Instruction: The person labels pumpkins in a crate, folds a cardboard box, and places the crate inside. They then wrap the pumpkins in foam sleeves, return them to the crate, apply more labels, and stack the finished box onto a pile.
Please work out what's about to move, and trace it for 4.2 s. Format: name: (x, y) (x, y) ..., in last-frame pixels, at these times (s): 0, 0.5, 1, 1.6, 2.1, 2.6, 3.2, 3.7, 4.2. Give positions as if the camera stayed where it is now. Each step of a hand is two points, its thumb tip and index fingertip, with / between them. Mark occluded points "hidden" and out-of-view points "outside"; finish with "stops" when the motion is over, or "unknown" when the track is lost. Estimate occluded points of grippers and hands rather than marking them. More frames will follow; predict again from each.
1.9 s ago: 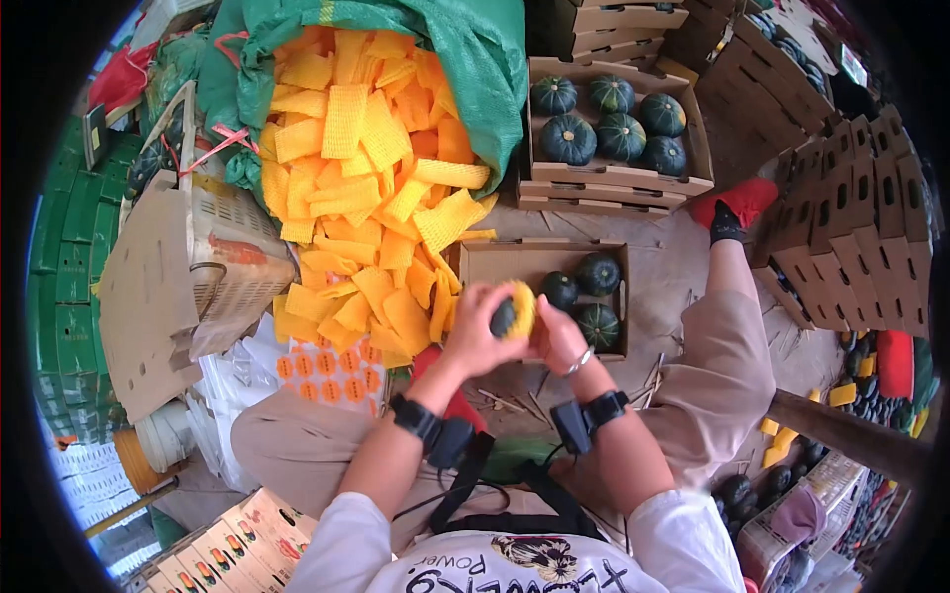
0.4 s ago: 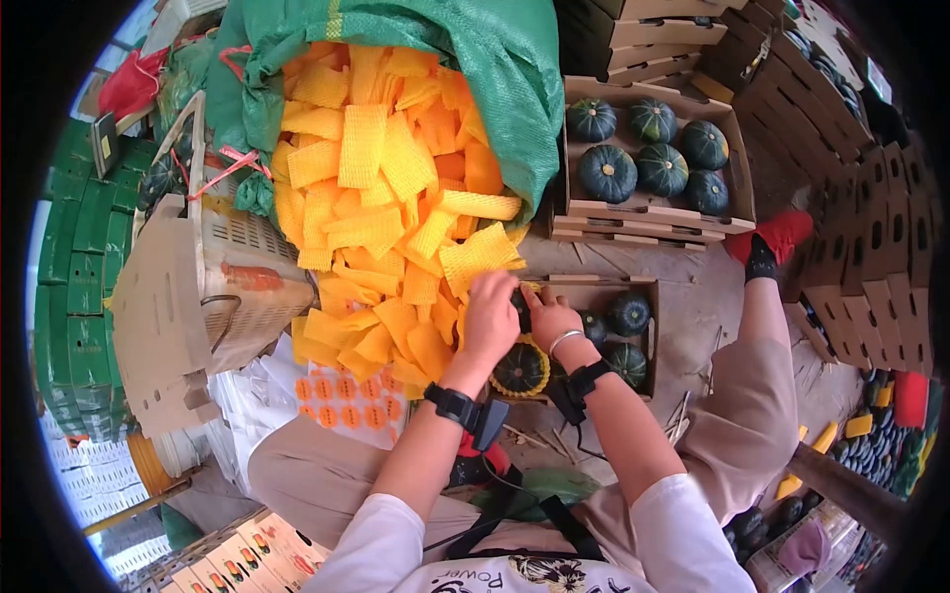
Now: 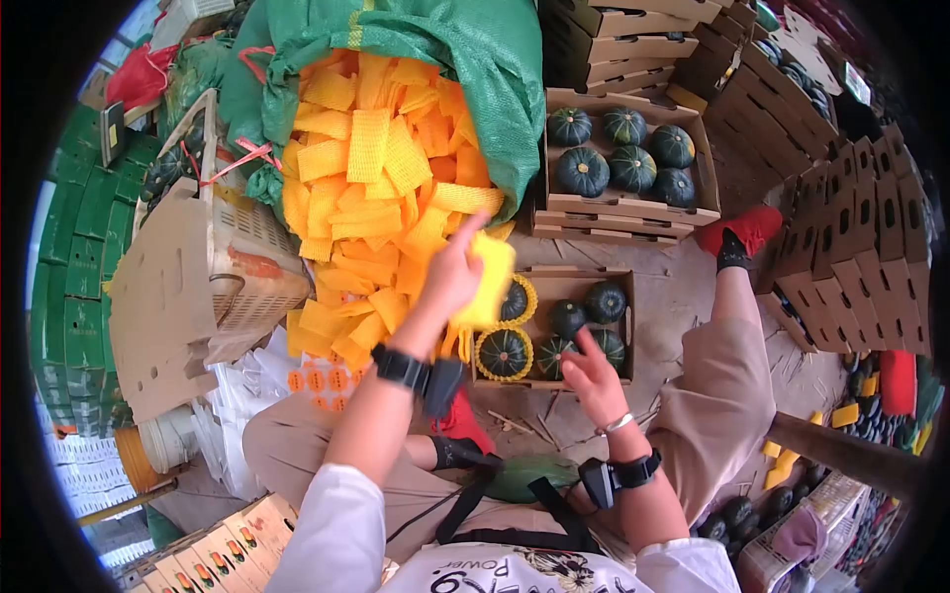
dark green pumpkin: (567, 317) (567, 317) (567, 317) (543, 313) (530, 384) (543, 367) (551, 303) stops
yellow foam net sleeve: (484, 282) (580, 389) (533, 376) (485, 328) (534, 347) (553, 370) (552, 292) (557, 298) (556, 302)
yellow foam net sleeve: hidden (466, 246) (466, 246) (466, 246) (466, 246) (466, 246) (466, 246) (468, 227) (523, 441)
left hand: (486, 270)/(492, 243) (537, 442)/(541, 425) (505, 386)/(505, 371) (500, 340)/(495, 323) (530, 412)/(534, 361) (565, 394)/(557, 335) (542, 313)/(545, 281) (475, 245)/(471, 218) (549, 404)/(534, 392)
right hand: (555, 377)/(576, 332) (573, 415)/(559, 395) (559, 388)/(563, 379) (537, 334)/(545, 299) (560, 360)/(561, 350) (571, 338)/(550, 334) (560, 312)/(563, 284) (547, 329)/(558, 283) (559, 416)/(552, 396)

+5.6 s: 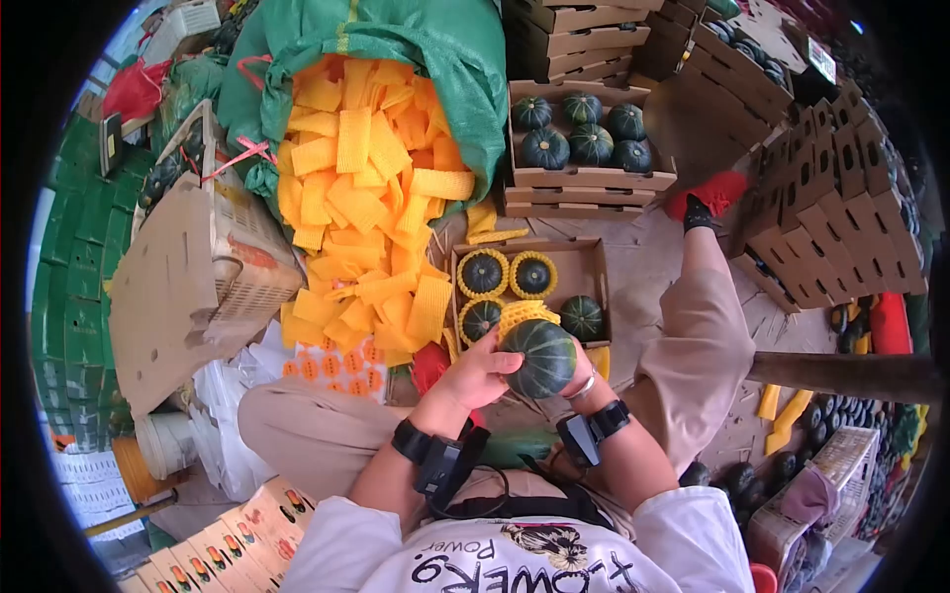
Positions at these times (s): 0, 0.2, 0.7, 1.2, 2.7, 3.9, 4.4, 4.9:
dark green pumpkin: (536, 357) (524, 329) (554, 299) (584, 269) stops
dark green pumpkin: (534, 319) (534, 319) (534, 319) (534, 319) (534, 319) (532, 323) (530, 346) (508, 326)
yellow foam net sleeve: (527, 314) (524, 320) (567, 298) (590, 266) (577, 269) stops
yellow foam net sleeve: (497, 234) (497, 234) (497, 234) (497, 234) (514, 417) (498, 302) (530, 316) (514, 323)
left hand: (519, 358)/(536, 317) (523, 342)/(511, 298) (572, 313)/(569, 267) (585, 283)/(583, 244) (540, 392)/(536, 383) (521, 337)/(512, 294) (525, 350)/(522, 317) (511, 326)/(489, 303)
right hand: (544, 322)/(524, 321) (563, 311)/(561, 308) (588, 293)/(583, 290) (606, 277)/(608, 264) (541, 403)/(535, 390) (533, 313)/(537, 297) (557, 312)/(558, 311) (542, 343)/(549, 319)

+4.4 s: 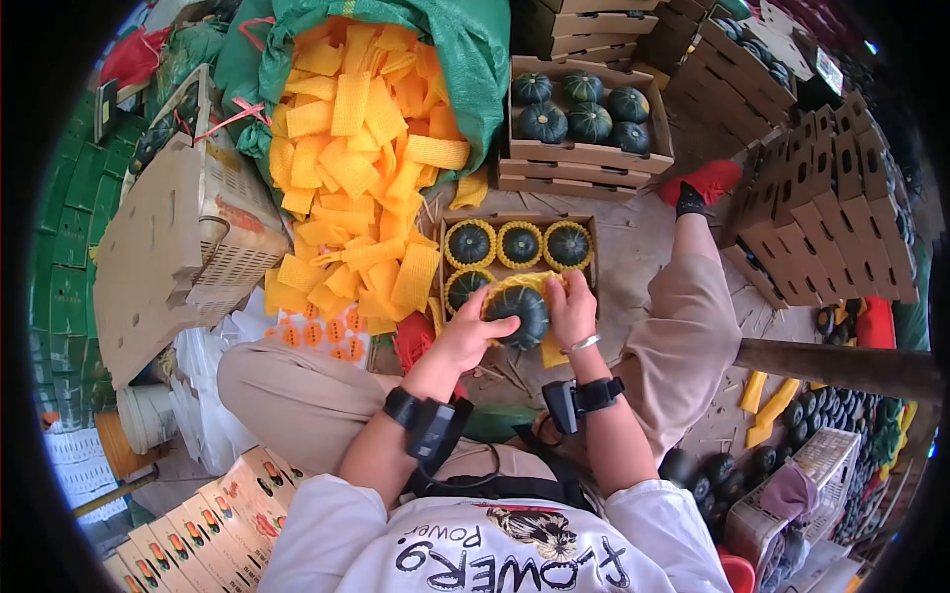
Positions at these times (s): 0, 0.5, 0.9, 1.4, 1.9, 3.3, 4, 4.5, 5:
dark green pumpkin: (518, 316) (497, 295) (522, 303) (529, 292) (518, 287) stops
dark green pumpkin: (574, 292) (574, 292) (574, 292) (574, 292) (574, 292) (567, 285) (518, 313) (528, 294) (575, 288)
yellow foam net sleeve: (520, 285) (502, 293) (524, 305) (536, 292) (517, 286) stops
yellow foam net sleeve: (416, 276) (416, 276) (416, 276) (416, 276) (422, 262) (468, 286) (526, 282) (540, 300) (583, 289)
left hand: (514, 318)/(511, 285) (500, 294)/(478, 270) (524, 313)/(511, 281) (543, 310)/(538, 271) (425, 257)/(414, 229) (480, 288)/(480, 272) (513, 321)/(506, 279) (545, 316)/(541, 262) (580, 306)/(587, 268)
right hand: (547, 283)/(547, 283) (530, 315)/(538, 291) (554, 280)/(526, 276) (572, 300)/(573, 275) (521, 310)/(527, 268) (563, 297)/(558, 272) (555, 280)/(556, 286) (562, 277)/(550, 271) (594, 312)/(598, 315)

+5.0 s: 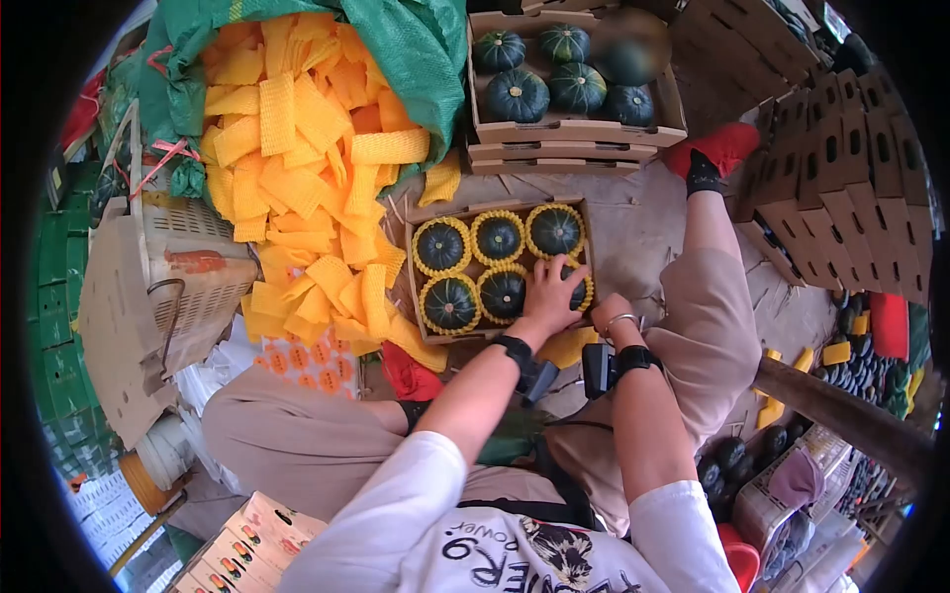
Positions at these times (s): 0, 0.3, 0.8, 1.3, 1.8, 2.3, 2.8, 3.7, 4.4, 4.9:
white sheet of orange labels: (304, 360) (304, 360) (304, 360) (304, 360) (304, 360) (304, 360) (296, 372) (301, 422) (361, 379) (281, 323)
left hand: (578, 312)/(585, 267) (560, 303)/(559, 260) (422, 307)/(419, 308) (281, 404)/(264, 365) (338, 419)/(333, 420) (328, 410)/(325, 431) (330, 401)/(332, 407) (305, 475)/(299, 466) (324, 402)/(326, 376) (276, 388)/(265, 348)
right hand: (595, 313)/(600, 313) (582, 291)/(585, 270) (515, 374)/(528, 375) (496, 351)/(502, 342) (415, 358)/(434, 335) (448, 368)/(454, 348) (449, 362)/(446, 343) (370, 469)/(365, 425) (435, 259)/(441, 263) (452, 243)/(434, 225)

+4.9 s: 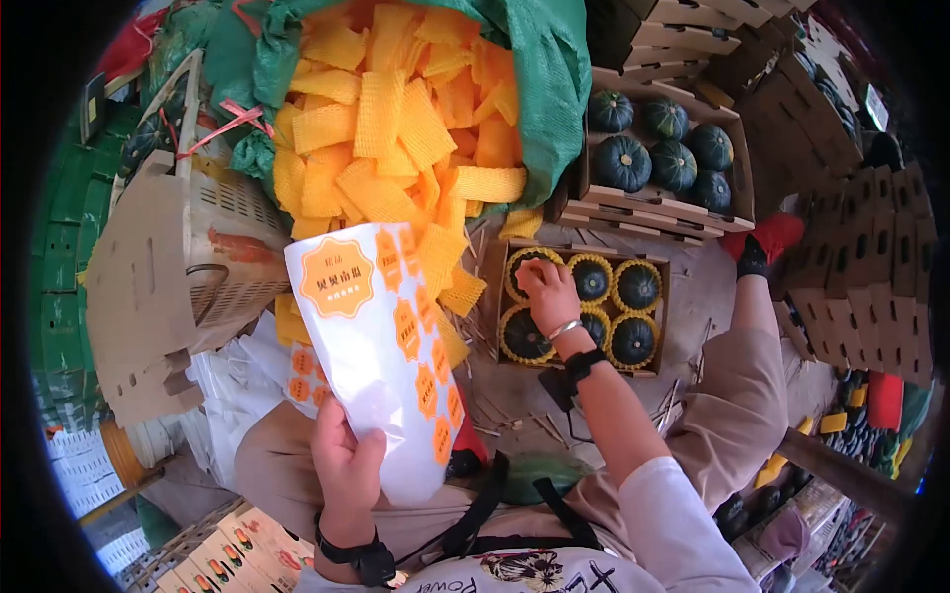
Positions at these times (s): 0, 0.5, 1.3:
white sheet of orange labels: (378, 356) (419, 383) (548, 500)
orange label sticker: (527, 276) (527, 269) (597, 341)
left hand: (375, 430)/(366, 386) (407, 433)/(403, 364) (511, 470)/(499, 400)
right hand: (534, 291)/(520, 270) (523, 292)/(515, 276) (499, 427)/(506, 395)

